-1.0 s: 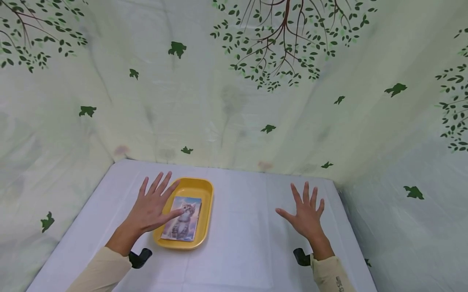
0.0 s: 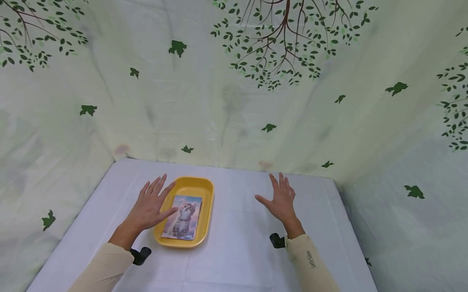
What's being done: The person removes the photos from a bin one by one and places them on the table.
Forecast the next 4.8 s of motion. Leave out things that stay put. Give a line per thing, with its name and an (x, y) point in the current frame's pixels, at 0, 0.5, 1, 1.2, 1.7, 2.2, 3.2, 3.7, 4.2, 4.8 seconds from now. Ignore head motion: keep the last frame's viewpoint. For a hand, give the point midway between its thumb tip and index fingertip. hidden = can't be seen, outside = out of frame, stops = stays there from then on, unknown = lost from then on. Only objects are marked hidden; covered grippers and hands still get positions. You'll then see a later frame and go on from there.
photo of a kitten against a pastel sky: (183, 218) (183, 218) (183, 218) (183, 218) (183, 218) (181, 218) (181, 221) (181, 222) (182, 218) (192, 204)
left hand: (169, 196) (168, 205) (165, 209) (165, 210) (163, 209) (163, 210) (164, 210) (164, 210) (159, 210) (159, 210)
right hand: (256, 185) (220, 184) (191, 194) (185, 196) (181, 198) (180, 201) (177, 202) (176, 202) (178, 197) (190, 184)

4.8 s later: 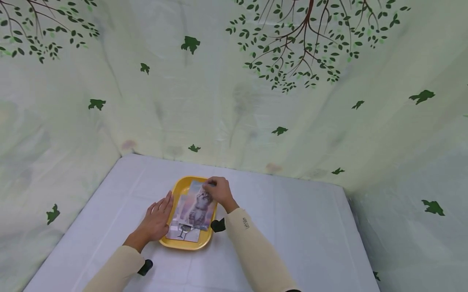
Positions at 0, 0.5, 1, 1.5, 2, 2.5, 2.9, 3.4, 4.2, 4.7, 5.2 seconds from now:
photo of a kitten against a pastel sky: (197, 206) (212, 190) (243, 192) (251, 205) (249, 211) stops
right hand: (197, 185) (214, 170) (246, 172) (251, 185) (246, 192) (243, 188) (244, 186) (237, 187) (194, 192) (184, 200) (182, 202)

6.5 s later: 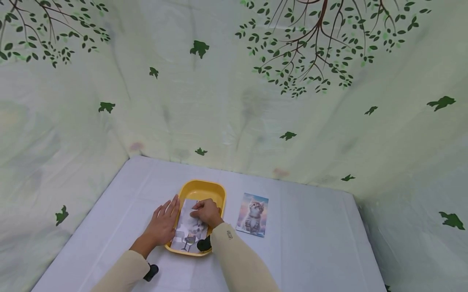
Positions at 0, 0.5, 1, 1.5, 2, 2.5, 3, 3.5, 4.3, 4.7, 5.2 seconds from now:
gray photo of a cartoon cat with a chair: (190, 226) (195, 218) (210, 200) (243, 193) (277, 206) (286, 223) (283, 220) (280, 219) stops
right hand: (185, 212) (190, 199) (207, 180) (243, 172) (276, 187) (279, 203) (274, 203) (272, 202) (269, 197) (248, 189) (206, 195)

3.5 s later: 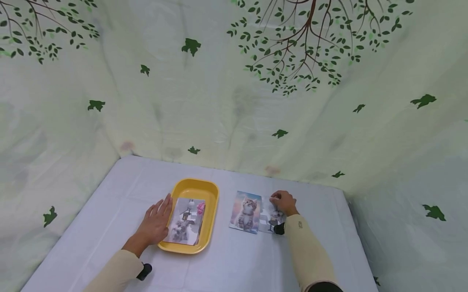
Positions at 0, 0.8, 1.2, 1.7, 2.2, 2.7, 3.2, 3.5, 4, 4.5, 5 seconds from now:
right hand: (265, 199) (262, 195) (241, 187) (199, 194) (184, 201) (183, 203) (183, 203) (183, 203) (182, 202) (180, 205) (182, 199)

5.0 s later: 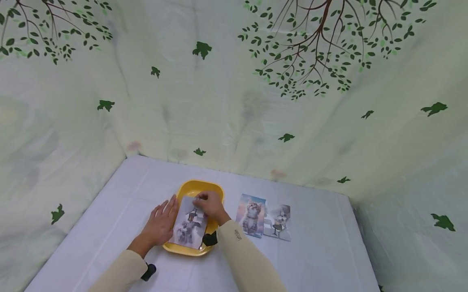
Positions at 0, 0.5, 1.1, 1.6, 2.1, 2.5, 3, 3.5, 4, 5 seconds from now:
gray cat photo with a pink corner: (190, 222) (207, 207) (262, 197) (302, 216) (319, 234) (316, 230) (312, 229) stops
right hand: (187, 201) (210, 186) (264, 178) (303, 197) (312, 213) (306, 210) (302, 206) (283, 194) (224, 195) (186, 209)

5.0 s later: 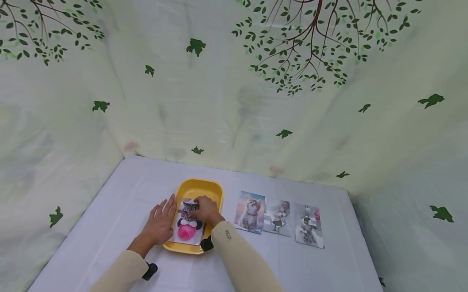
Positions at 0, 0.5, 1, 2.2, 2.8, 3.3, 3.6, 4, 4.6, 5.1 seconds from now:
photo of a tabby cat with a pink ball: (188, 221) (187, 228) (188, 229) (195, 213) (218, 200) (247, 227) (248, 244) (242, 256) stops
right hand: (185, 207) (185, 209) (184, 210) (190, 194) (214, 181) (243, 205) (244, 222) (237, 234) (236, 232) (232, 224)

